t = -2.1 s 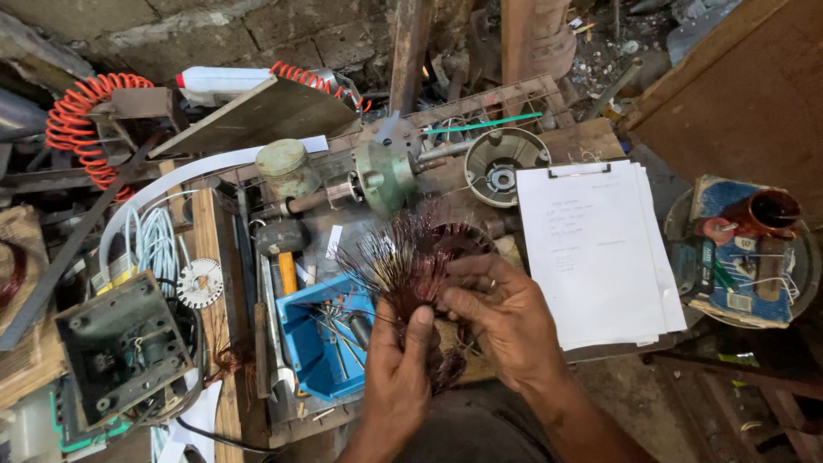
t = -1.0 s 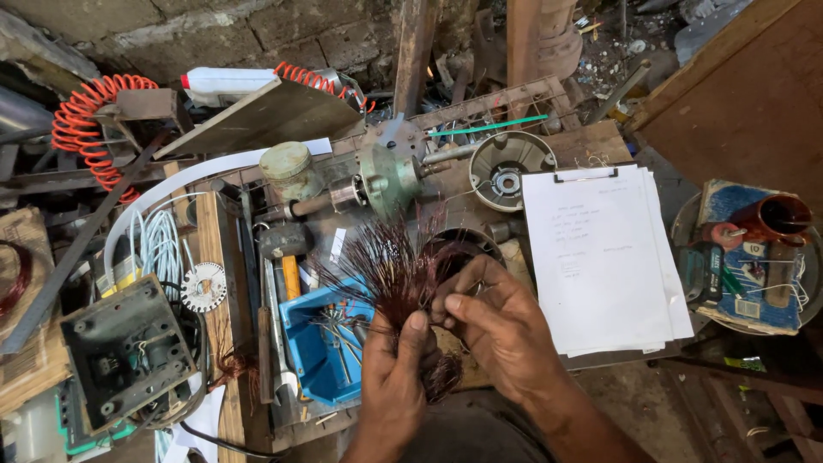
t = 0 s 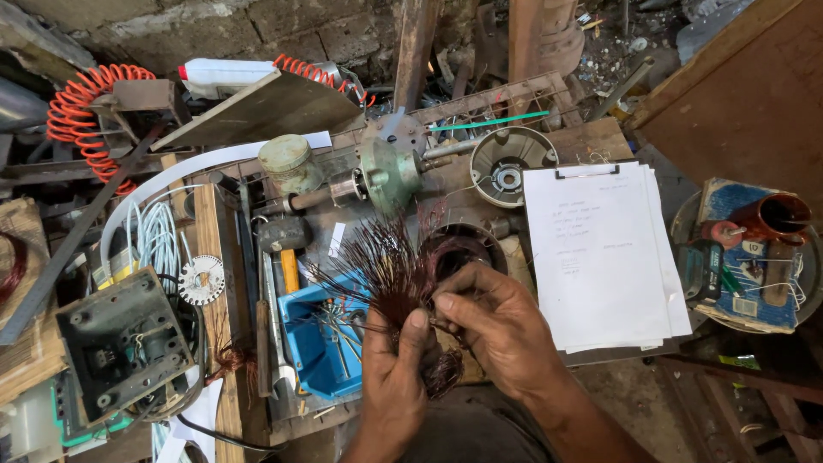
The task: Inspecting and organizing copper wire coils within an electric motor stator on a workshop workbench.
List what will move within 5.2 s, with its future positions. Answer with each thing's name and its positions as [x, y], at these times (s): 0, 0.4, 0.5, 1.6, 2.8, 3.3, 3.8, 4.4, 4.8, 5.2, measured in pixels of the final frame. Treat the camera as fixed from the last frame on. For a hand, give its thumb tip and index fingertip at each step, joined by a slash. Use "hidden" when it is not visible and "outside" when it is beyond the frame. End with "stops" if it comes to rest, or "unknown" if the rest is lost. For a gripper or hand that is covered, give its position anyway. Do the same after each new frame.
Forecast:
right hand: [444, 307]/[445, 293] [447, 303]/[447, 290] [446, 303]/[447, 289] [454, 308]/[468, 295] [450, 293]/[449, 291] [465, 306]/[468, 296] [450, 297]/[451, 286] [451, 293]/[451, 292] [455, 313]/[460, 308] [454, 298]/[445, 288]

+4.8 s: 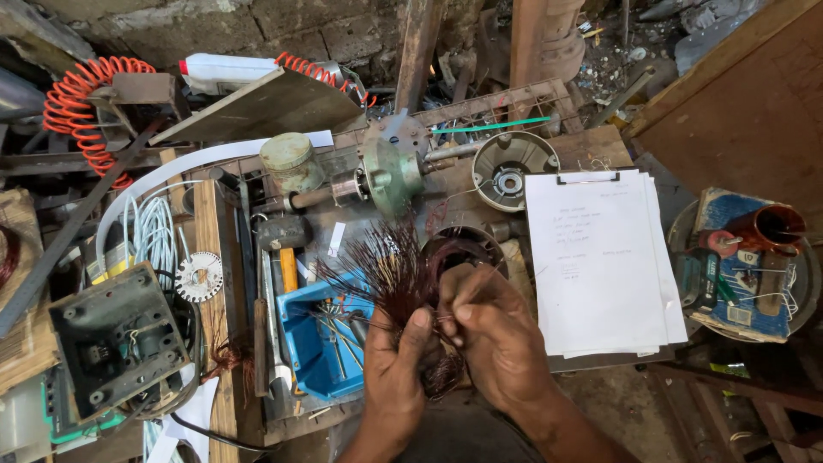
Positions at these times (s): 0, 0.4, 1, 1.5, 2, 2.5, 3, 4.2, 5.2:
bundle of cut copper wire strands: [403, 297] [409, 300] [413, 302] [405, 300] [401, 301] [406, 303] [401, 296] [416, 311] [406, 307]
left hand: [425, 318]/[428, 298] [430, 320]/[436, 305] [435, 322]/[437, 300] [429, 320]/[437, 304] [424, 318]/[432, 305] [427, 324]/[434, 316] [426, 322]/[437, 307] [437, 352]/[439, 342] [431, 340]/[432, 337]
right hand: [461, 315]/[466, 310] [459, 299]/[451, 289] [454, 300]/[459, 291] [470, 309]/[471, 304] [464, 308]/[459, 294] [484, 303]/[482, 289] [460, 343]/[453, 313] [458, 341]/[446, 363] [459, 339]/[460, 360]

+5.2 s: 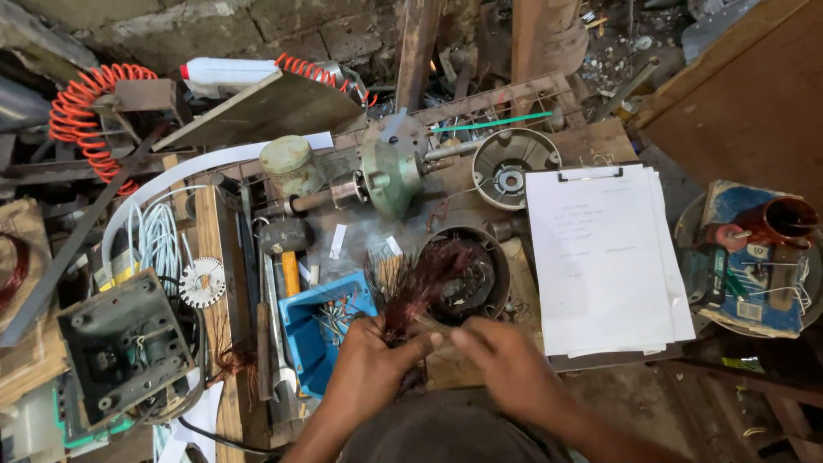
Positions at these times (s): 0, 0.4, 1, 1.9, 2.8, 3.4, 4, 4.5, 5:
bundle of cut copper wire strands: [405, 309] [404, 312] [388, 308] [408, 297] [408, 299] [396, 302] [403, 305] stops
left hand: [431, 342]/[432, 339] [426, 342]/[417, 356] [416, 337]/[413, 341] [419, 324]/[434, 317] [430, 319]/[434, 298] [408, 313]/[411, 304] [425, 321]/[431, 309] stops
right hand: [459, 339]/[461, 361] [460, 342]/[462, 363] [475, 343]/[459, 334] [455, 301]/[446, 306] [449, 300]/[446, 297] [463, 302]/[465, 289] [465, 301]/[451, 273] [457, 299]/[454, 288] [454, 304]/[453, 284]

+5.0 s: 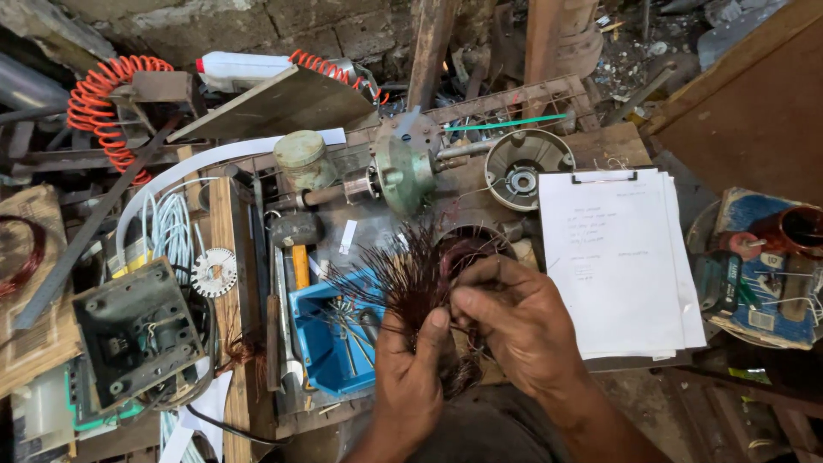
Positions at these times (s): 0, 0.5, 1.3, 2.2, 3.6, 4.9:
left hand: [439, 320]/[441, 305] [438, 320]/[445, 306] [433, 318]/[437, 309] [434, 318]/[439, 313] [443, 322]/[450, 299] [444, 320]/[448, 290]

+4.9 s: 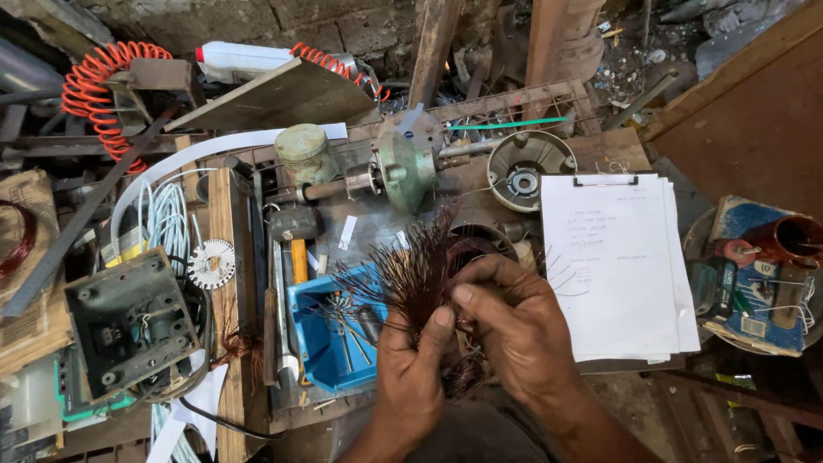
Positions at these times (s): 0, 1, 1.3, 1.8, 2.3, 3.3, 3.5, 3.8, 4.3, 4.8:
bundle of cut copper wire strands: [419, 298] [408, 299] [409, 296] [413, 290] [426, 297] [423, 302] [419, 299] [408, 303] [406, 304] [404, 312]
left hand: [444, 318]/[448, 288] [431, 314]/[435, 302] [440, 314]/[436, 304] [437, 305]/[435, 318] [443, 329]/[456, 314] [438, 335]/[446, 326] [434, 335]/[442, 331] [430, 333]/[428, 332] [425, 333]/[421, 344] [427, 337]/[429, 342]
right hand: [462, 296]/[461, 287] [475, 298]/[479, 289] [481, 298]/[486, 288] [539, 267]/[521, 239] [465, 328]/[467, 323] [466, 331]/[462, 335] [459, 331]/[470, 354] [456, 343]/[474, 350] [455, 337]/[458, 362] [475, 306]/[467, 317]

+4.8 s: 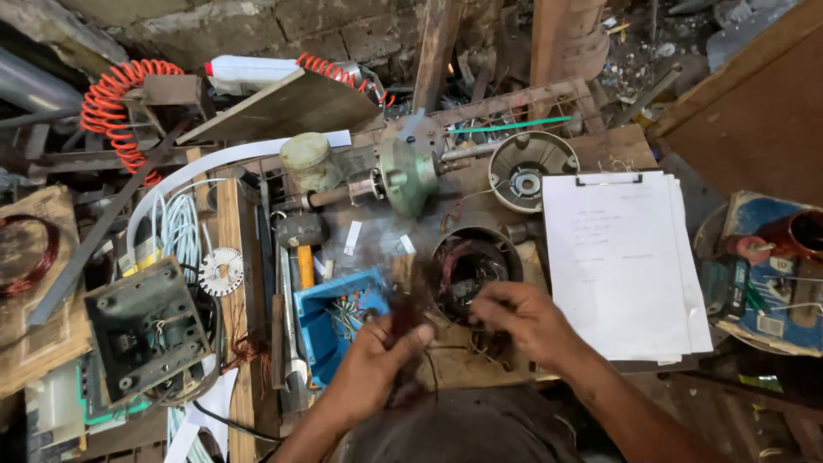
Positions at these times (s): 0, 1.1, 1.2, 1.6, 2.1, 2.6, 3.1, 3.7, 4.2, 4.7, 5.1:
bundle of cut copper wire strands: [405, 315] [448, 286] [448, 285] [436, 287] [426, 291] stops
left hand: [428, 340]/[430, 344] [450, 316]/[454, 273] [450, 315]/[454, 274] [454, 314]/[455, 281] [449, 310]/[455, 279] [443, 311]/[452, 292] [444, 311]/[451, 285] [443, 311]/[448, 282] [447, 312]/[448, 274] [445, 311]/[445, 279] [447, 314]/[450, 291]
right hand: [476, 308]/[469, 319] [470, 309]/[468, 302] [470, 308]/[467, 299] [472, 302]/[474, 289] [474, 302]/[478, 291] [480, 297]/[486, 286] [465, 298]/[463, 286] [473, 298]/[484, 284] [471, 286]/[472, 278] [477, 290]/[481, 285] [472, 292]/[476, 282]

